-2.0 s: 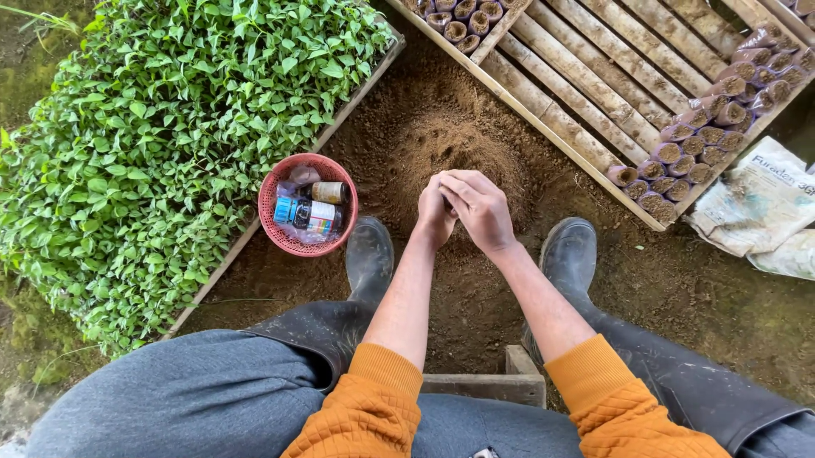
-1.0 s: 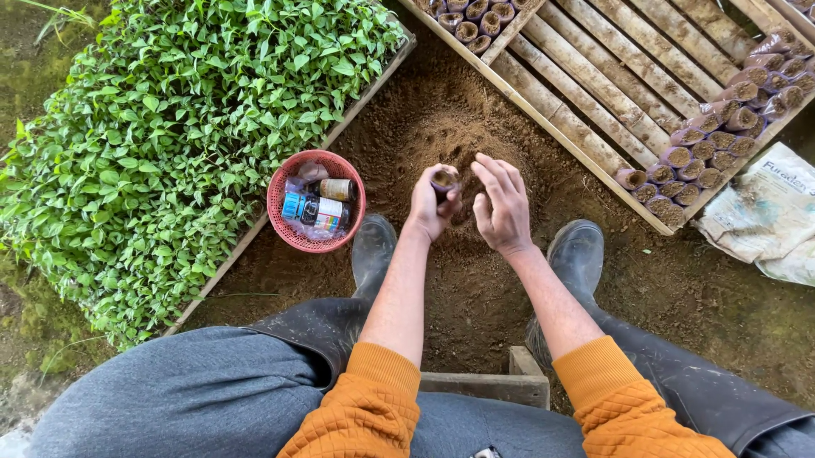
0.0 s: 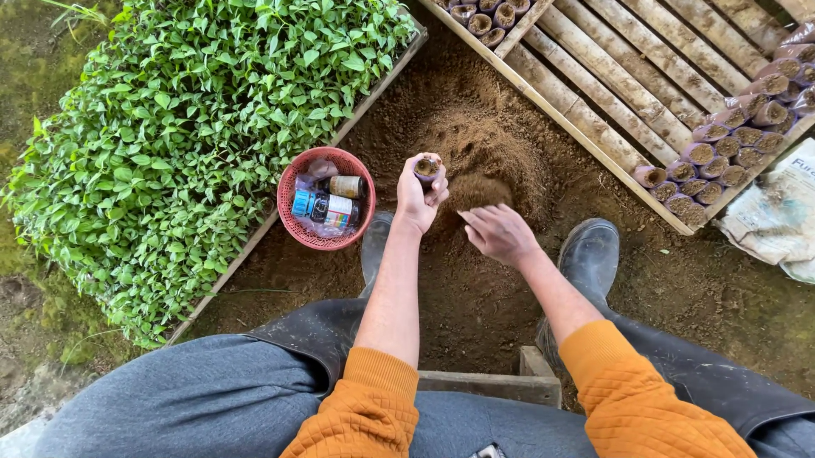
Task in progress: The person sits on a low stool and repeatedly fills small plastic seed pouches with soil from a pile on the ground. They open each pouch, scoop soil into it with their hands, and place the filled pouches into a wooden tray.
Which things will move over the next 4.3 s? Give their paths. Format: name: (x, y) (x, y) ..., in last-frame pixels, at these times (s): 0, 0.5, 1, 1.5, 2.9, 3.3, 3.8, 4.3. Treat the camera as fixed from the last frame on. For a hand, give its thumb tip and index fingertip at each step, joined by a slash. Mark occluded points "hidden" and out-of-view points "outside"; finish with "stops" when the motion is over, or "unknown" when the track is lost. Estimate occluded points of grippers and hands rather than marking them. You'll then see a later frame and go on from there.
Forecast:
small purple plastic seed pouch: (427, 170) (438, 184) (463, 199) (469, 185) (465, 178) (462, 179) (431, 178) (436, 182)
left hand: (423, 153)/(439, 158) (437, 164)/(452, 174) (465, 170)/(472, 184) (469, 169)/(481, 187) (466, 161)/(468, 179) (464, 161)/(470, 176) (431, 158)/(444, 168) (435, 165)/(448, 176)
right hand: (462, 231)/(461, 216) (483, 197)/(472, 188) (457, 185)/(455, 180) (499, 192)/(472, 177) (469, 193)/(470, 180) (466, 192)/(460, 170) (487, 193)/(492, 177) (485, 188)/(481, 182)

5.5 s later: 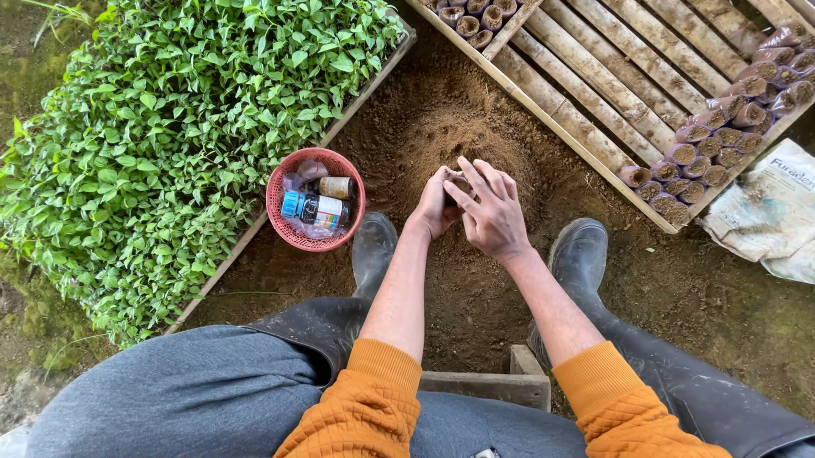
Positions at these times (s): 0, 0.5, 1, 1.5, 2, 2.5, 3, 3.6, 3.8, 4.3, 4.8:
small purple plastic seed pouch: (452, 192) (452, 187) (427, 179) (426, 182) (450, 183) (449, 188) (449, 189) (449, 187) (449, 187) (446, 180) (448, 180)
left hand: (457, 175)/(468, 183) (454, 174)/(465, 182) (428, 158)/(441, 170) (424, 162)/(435, 176) (447, 164)/(462, 176) (454, 168)/(463, 176) (454, 170)/(461, 181) (452, 173)/(465, 180) (452, 169)/(464, 180) (449, 162)/(460, 171) (450, 163)/(459, 171)
right hand: (472, 201)/(442, 182) (473, 195)/(445, 178) (477, 195)/(477, 176) (472, 185)/(469, 183) (458, 190)/(472, 149) (446, 212)/(447, 172) (435, 215)/(434, 181) (442, 208)/(443, 175) (439, 208)/(441, 178) (444, 203)/(449, 171) (440, 202)/(445, 177)

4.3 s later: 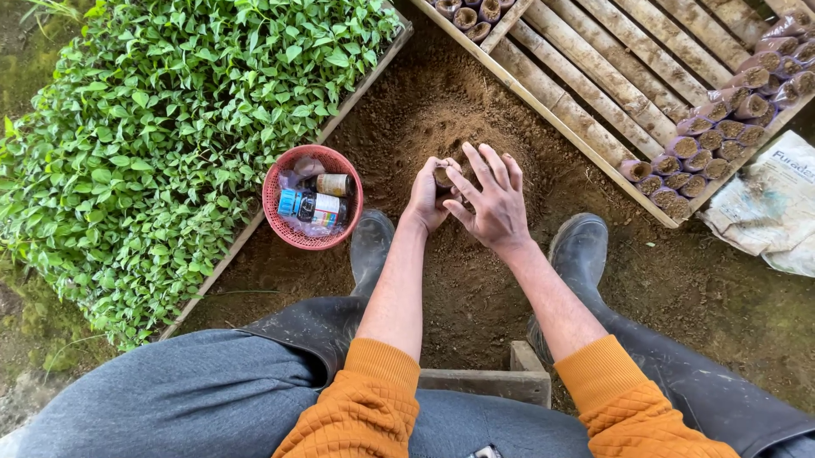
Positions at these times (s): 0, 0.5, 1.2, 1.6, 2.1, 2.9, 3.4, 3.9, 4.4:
small purple plastic seed pouch: (444, 178) (447, 178) (443, 181) (445, 181) (449, 175) (412, 177) (439, 178) (445, 184) (447, 182)
left hand: (447, 160)/(459, 169) (449, 160)/(458, 168) (447, 162)/(459, 172) (446, 164)/(457, 170) (446, 155)/(459, 166) (410, 160)/(424, 168) (435, 156)/(444, 173) (445, 168)/(460, 177) (447, 166)/(461, 173)
right hand: (443, 202)/(447, 170) (438, 201)/(443, 175) (432, 203)/(441, 178) (436, 196)/(443, 181) (433, 200)/(442, 172) (457, 188)/(452, 184) (430, 186)/(438, 157) (434, 201)/(437, 181) (438, 195)/(444, 180)

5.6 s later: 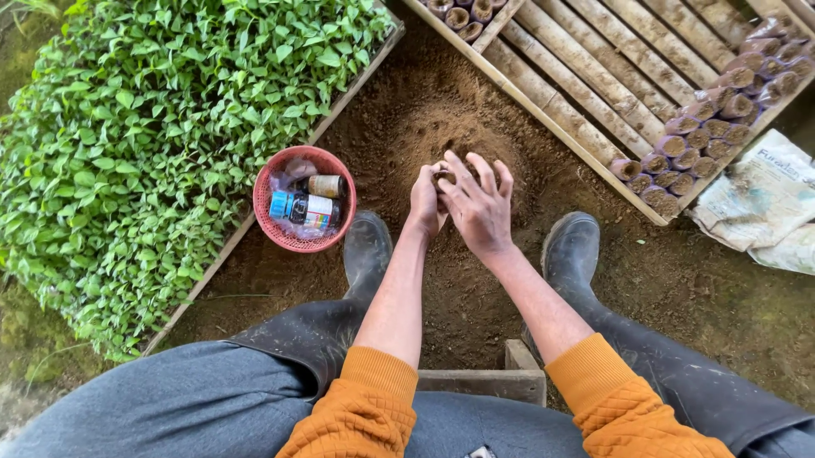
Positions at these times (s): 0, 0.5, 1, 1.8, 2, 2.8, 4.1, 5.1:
small purple plastic seed pouch: (442, 182) (441, 181) (658, 129) (644, 158) (645, 158) (650, 156) (642, 159) (642, 159)
left hand: (438, 167)/(450, 173) (434, 159)/(447, 177) (492, 195)/(484, 179) (482, 240)/(434, 202) (482, 241)/(434, 202) (484, 242)/(435, 202) (393, 174)/(435, 171) (276, 198)/(270, 187)
right hand: (439, 192)/(443, 182) (440, 196)/(439, 173) (637, 161)/(635, 135) (632, 158)/(639, 146) (636, 163)/(636, 148) (647, 153)/(633, 150) (454, 211)/(424, 190) (389, 230)/(369, 220)

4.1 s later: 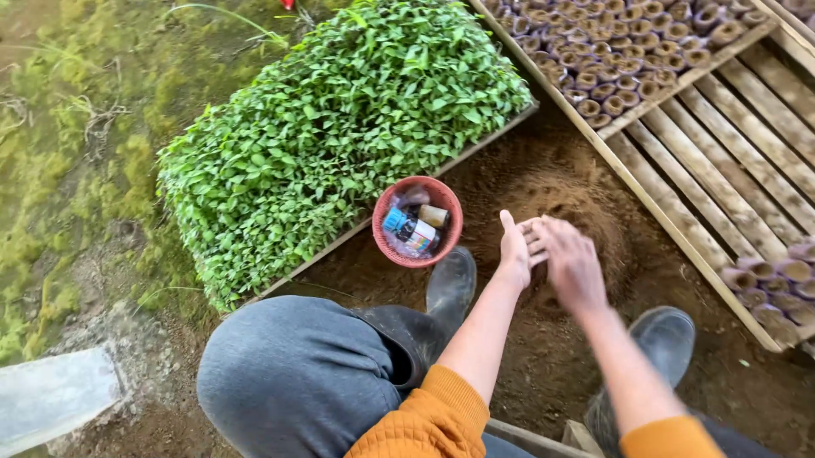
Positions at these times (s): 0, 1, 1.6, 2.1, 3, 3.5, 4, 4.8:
small purple plastic seed pouch: hidden hidden (417, 192) (590, 218) (610, 224) (602, 227) (585, 226) (579, 226)
left hand: (504, 210)/(540, 218) (399, 205)/(397, 195) (417, 188)/(413, 190) (591, 201)/(588, 205) (590, 177)/(601, 199) (603, 225)/(589, 201) (579, 208)/(569, 186) (581, 210)/(576, 189)
right hand: (557, 253)/(535, 226) (488, 257)/(474, 243) (514, 240)/(505, 228) (599, 220)/(603, 215) (627, 220)/(617, 224) (615, 221)/(606, 222) (604, 222)/(602, 209) (599, 221)/(595, 203)

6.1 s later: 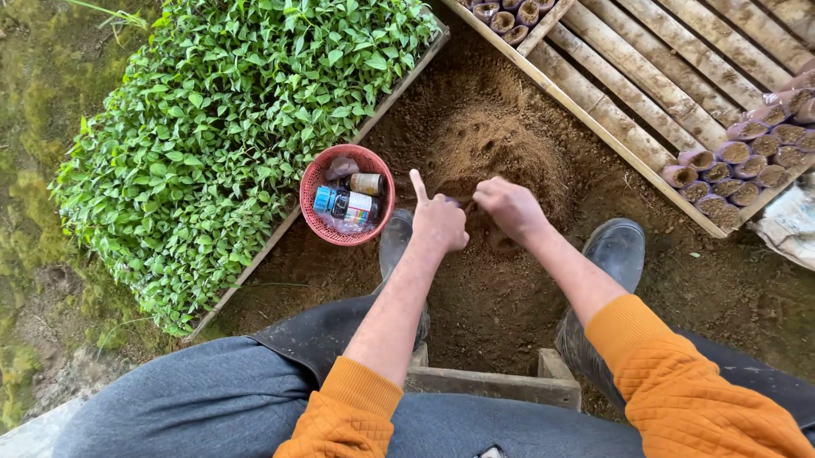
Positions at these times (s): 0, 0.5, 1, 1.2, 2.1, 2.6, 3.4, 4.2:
small purple plastic seed pouch: (455, 204) (490, 192) (481, 200) (495, 194) (500, 200) (478, 198) (491, 201) (482, 207)
left hand: (462, 234)/(453, 220) (504, 228)/(502, 218) (491, 236)/(490, 224) (503, 230)/(508, 210) (506, 233)/(512, 217) (495, 233)/(483, 217) (498, 234)/(499, 226) (492, 234)/(486, 220)
right hand: (486, 197)/(479, 199) (509, 192)/(508, 174) (507, 187)/(503, 181) (510, 196)/(506, 174) (502, 201)/(502, 181) (502, 216)/(518, 191) (548, 208)/(535, 182) (492, 207)/(495, 185)

